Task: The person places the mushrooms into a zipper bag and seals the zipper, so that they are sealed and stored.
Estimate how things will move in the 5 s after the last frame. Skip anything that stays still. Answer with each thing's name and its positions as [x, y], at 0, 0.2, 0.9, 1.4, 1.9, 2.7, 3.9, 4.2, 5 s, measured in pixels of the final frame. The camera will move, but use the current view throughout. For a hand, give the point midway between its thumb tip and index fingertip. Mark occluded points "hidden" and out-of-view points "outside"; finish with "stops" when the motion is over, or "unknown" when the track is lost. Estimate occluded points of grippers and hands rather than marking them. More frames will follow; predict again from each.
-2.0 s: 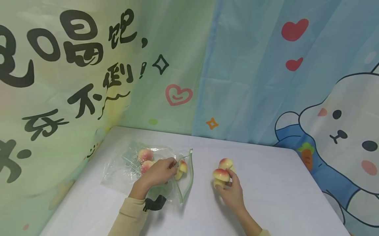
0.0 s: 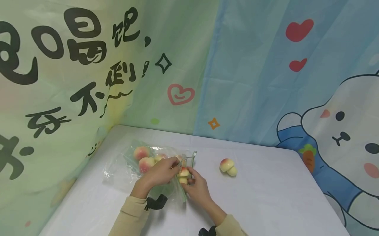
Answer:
red-capped yellow toy mushroom: [184, 175] [184, 174] [169, 183] stops
red-capped yellow toy mushroom: [228, 167] [228, 167] [228, 167] [228, 167] [228, 167] [228, 167] [218, 167] [209, 170] [187, 174]
right hand: [189, 173] [188, 173] [199, 173] [217, 172] [231, 170] [235, 166] [223, 163] [214, 166] [192, 171]

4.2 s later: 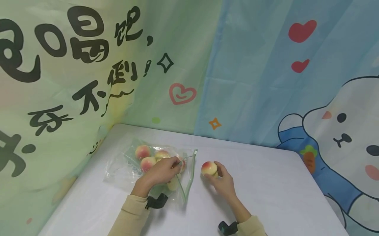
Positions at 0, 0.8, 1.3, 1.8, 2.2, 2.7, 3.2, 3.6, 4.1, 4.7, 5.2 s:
clear zipper bag with green seal: [150, 170] [150, 170] [150, 170] [150, 170] [150, 170] [150, 170] [154, 171] [158, 174] [170, 179] [199, 167] [229, 168]
red-capped yellow toy mushroom: [174, 183] [174, 183] [174, 183] [174, 183] [174, 183] [174, 183] [167, 184] [175, 190] [197, 202] hidden hidden
red-capped yellow toy mushroom: [210, 170] [188, 174] [184, 173] [182, 174] [183, 174] [182, 176] [182, 179] [186, 183] [191, 194] hidden hidden
left hand: [185, 166] [187, 166] [186, 166] [185, 166] [186, 166] [186, 166] [189, 165] [195, 171] [204, 175] [208, 123] [217, 120]
right hand: [214, 166] [193, 171] [188, 171] [183, 169] [186, 170] [186, 172] [202, 165] [201, 156] [206, 152] [210, 130] [217, 124]

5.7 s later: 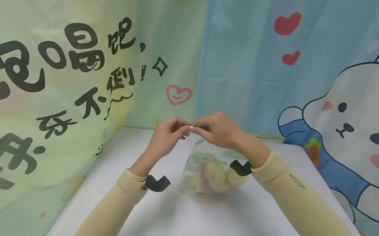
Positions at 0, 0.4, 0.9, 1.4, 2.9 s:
clear zipper bag with green seal: [216, 164] [213, 165] [208, 162] [203, 161] [186, 160]
left hand: [195, 127] [191, 131] [175, 129] [167, 129] [169, 153]
right hand: [196, 130] [194, 131] [216, 131] [245, 130] [210, 171]

